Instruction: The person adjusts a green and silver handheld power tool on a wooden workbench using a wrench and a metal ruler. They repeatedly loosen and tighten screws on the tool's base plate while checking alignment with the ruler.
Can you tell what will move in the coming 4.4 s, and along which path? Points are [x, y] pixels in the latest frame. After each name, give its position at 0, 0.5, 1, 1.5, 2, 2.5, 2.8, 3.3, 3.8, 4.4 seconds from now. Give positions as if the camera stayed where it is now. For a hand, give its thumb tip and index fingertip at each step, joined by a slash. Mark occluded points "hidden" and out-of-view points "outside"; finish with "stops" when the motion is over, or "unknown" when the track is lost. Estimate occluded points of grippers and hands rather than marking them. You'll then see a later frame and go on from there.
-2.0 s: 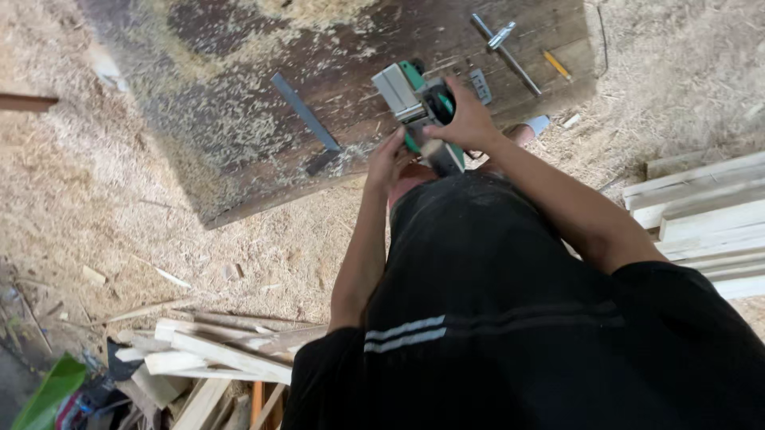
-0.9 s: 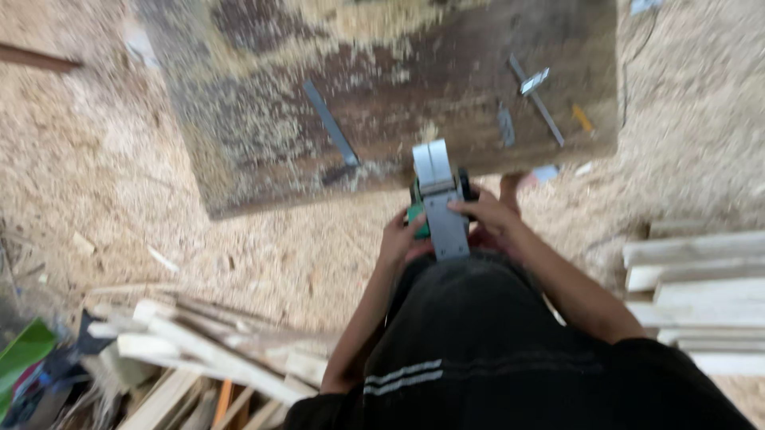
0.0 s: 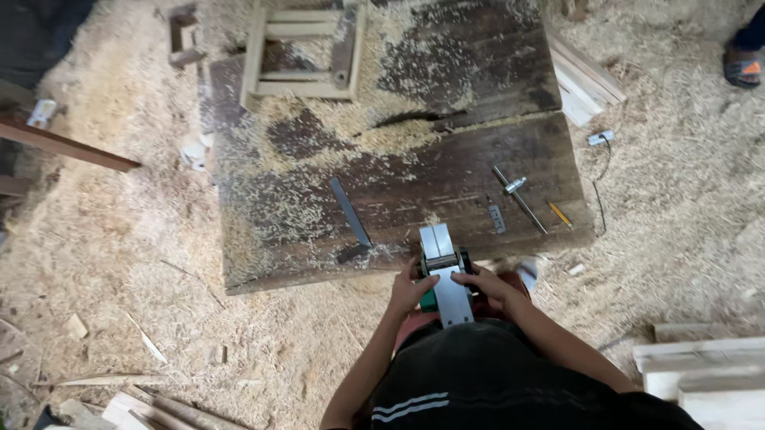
green and silver electric planer: [443, 270] [435, 267] [435, 269] [449, 283] [456, 294] [448, 310] [453, 309] [459, 293] [470, 304] [469, 299]
metal T-handle socket wrench: [516, 195] [516, 195] [516, 195] [516, 195] [516, 195] [509, 221] [522, 224] [541, 313] [493, 298] [432, 298]
left hand: [436, 280]/[418, 260] [429, 269]/[418, 248] [430, 267]/[421, 244] [442, 285]/[425, 264] [451, 293]/[426, 271] [444, 313]/[423, 293] [448, 307]/[427, 285] [454, 296]/[431, 276] [464, 310]/[445, 284] [464, 307]/[442, 279]
right hand: [455, 278]/[453, 272] [447, 273]/[444, 275] [451, 262]/[448, 271] [508, 250]/[503, 256] [512, 256]/[511, 254] [522, 230]/[534, 225] [520, 220]/[529, 210] [565, 295]/[554, 298] [531, 308]/[525, 304] [502, 309]/[495, 311]

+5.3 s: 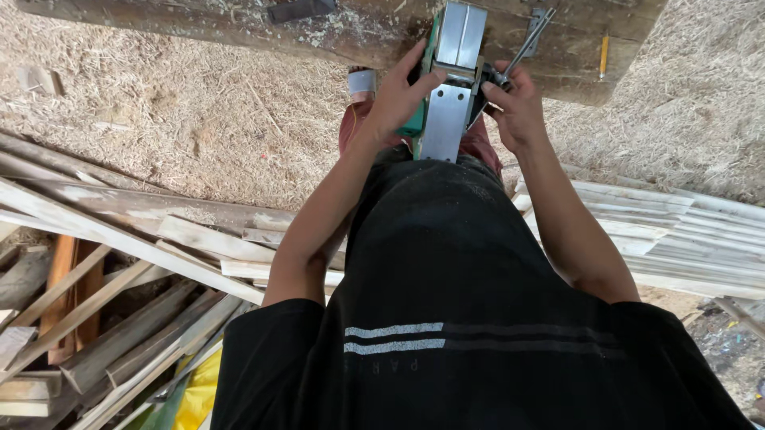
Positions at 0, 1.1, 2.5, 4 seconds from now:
metal T-handle socket wrench: [507, 74] [488, 97] [448, 102] [485, 80]
left hand: [442, 78]/[423, 42] [439, 70]/[424, 38] [428, 50]/[423, 29] [444, 62]/[421, 29]
right hand: [489, 89]/[499, 69] [498, 103]/[491, 94] [474, 101]/[469, 91] [500, 66]/[492, 68]

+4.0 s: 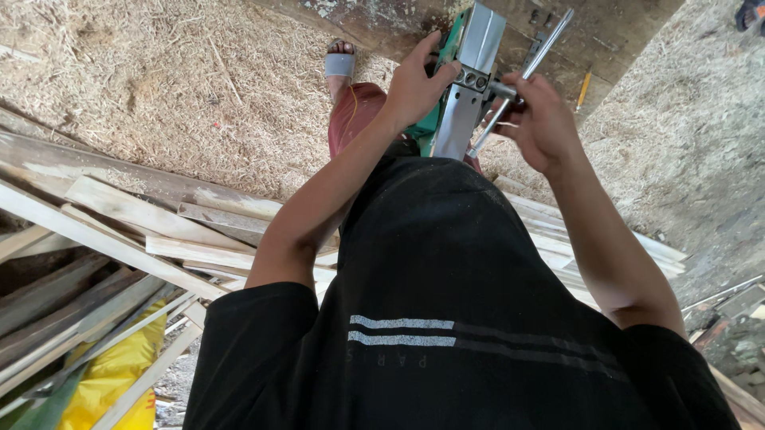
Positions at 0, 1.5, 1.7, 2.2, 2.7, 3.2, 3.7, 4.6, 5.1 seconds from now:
green and silver electric planer: [467, 84] [456, 86] [455, 89] [463, 72] [456, 90] [456, 93] [458, 84] [447, 89] [441, 86]
metal T-handle socket wrench: [515, 91] [477, 80] [477, 79] [484, 82] [447, 103] [446, 103] [470, 93] [454, 92] [455, 83]
left hand: [456, 68]/[435, 30] [450, 70]/[438, 36] [445, 72]/[433, 38] [452, 62]/[439, 27] [448, 69]/[436, 34] [445, 78]/[439, 34] [447, 74]/[432, 42] [441, 68]/[430, 37] [440, 59]/[438, 35]
right hand: [516, 82]/[505, 83] [473, 72]/[466, 70] [474, 98]/[468, 83] [486, 101]/[469, 100] [470, 101]/[456, 93] [468, 111]/[461, 98] [479, 108]/[460, 103] [454, 104]/[451, 91] [449, 98]/[452, 74]

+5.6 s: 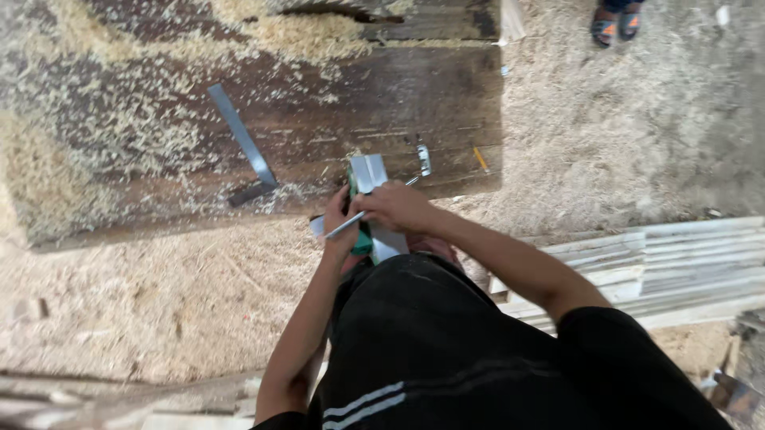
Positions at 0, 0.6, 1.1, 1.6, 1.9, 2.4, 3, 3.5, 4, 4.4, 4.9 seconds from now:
green and silver electric planer: [375, 208] [371, 209] [375, 207] [369, 212] [366, 209] [367, 208] [369, 210] [371, 213] [367, 225] [363, 227] [361, 222]
metal T-handle socket wrench: [367, 211] [369, 202] [370, 220] [357, 190] [360, 214] [369, 211] [369, 215] [374, 216] [363, 217] [375, 214] [419, 169]
left hand: [362, 192]/[354, 180] [364, 204]/[345, 191] [370, 205]/[348, 190] [360, 204]/[336, 191] [362, 206]/[336, 190] [363, 206]/[341, 190] [365, 202]/[342, 190] [368, 206]/[344, 193] [361, 222]/[339, 210] [357, 221]/[338, 208] [357, 215]/[339, 205]
right hand: [369, 217]/[362, 208] [393, 203]/[390, 191] [396, 204]/[386, 197] [376, 191]/[381, 189] [392, 208]/[385, 195] [396, 200]/[381, 201] [394, 228]/[387, 210] [391, 228]/[393, 213] [371, 244]/[378, 229] [369, 235]/[375, 226] unknown

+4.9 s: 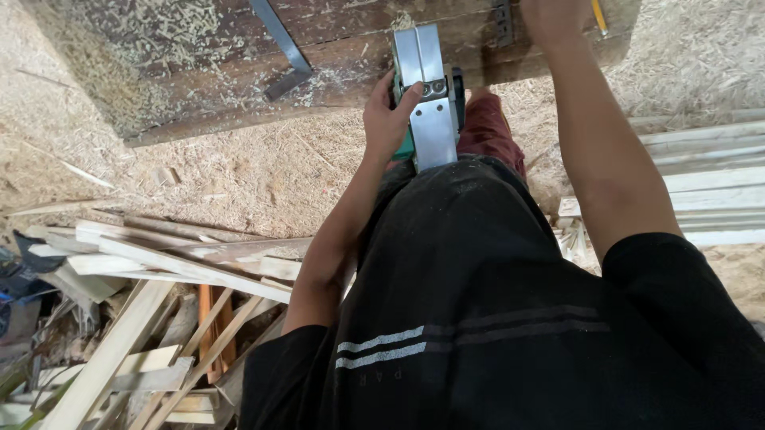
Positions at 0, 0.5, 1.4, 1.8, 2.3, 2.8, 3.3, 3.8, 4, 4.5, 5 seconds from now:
green and silver electric planer: [427, 97] [432, 96] [439, 89] [441, 85] [438, 72] [421, 79] [422, 78] [420, 86] [416, 85] [418, 90] [418, 80]
metal T-handle socket wrench: [497, 17] outside stops
left hand: [419, 88]/[402, 71] [418, 84]/[401, 60] [425, 85]/[406, 58] [427, 81]/[407, 56] [429, 54]/[415, 21] [406, 69]/[406, 45] [405, 66]/[407, 45] [400, 69]/[397, 50] [401, 70]/[404, 48] [419, 82]/[412, 63] [426, 73]/[415, 69]

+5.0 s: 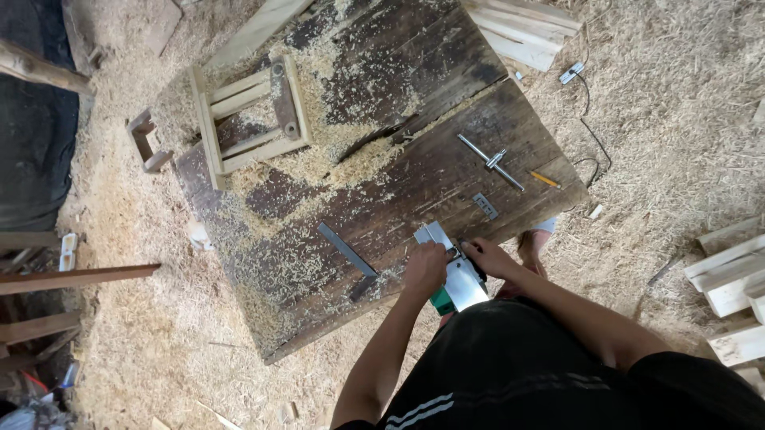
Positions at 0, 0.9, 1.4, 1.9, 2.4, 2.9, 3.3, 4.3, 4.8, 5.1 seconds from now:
green and silver electric planer: [449, 266] [455, 257] [459, 252] [452, 257] [441, 255] [435, 272] [437, 270] [446, 272] [442, 261] [444, 268]
left hand: [449, 258]/[441, 258] [449, 254]/[446, 250] [453, 246]/[453, 239] [444, 252]/[446, 246] [441, 247]/[428, 244] [431, 261]/[427, 261] [435, 262]/[427, 262] [439, 264]/[436, 264] [434, 257]/[433, 255] [438, 267]/[433, 268]
right hand: [464, 247]/[469, 252] [470, 234]/[473, 239] [475, 231]/[474, 240] [469, 237]/[473, 247] [457, 237]/[459, 241] [447, 253]/[451, 256] [451, 253]/[454, 258] [457, 255]/[459, 255] [475, 198]/[481, 186] [480, 179]/[489, 162]

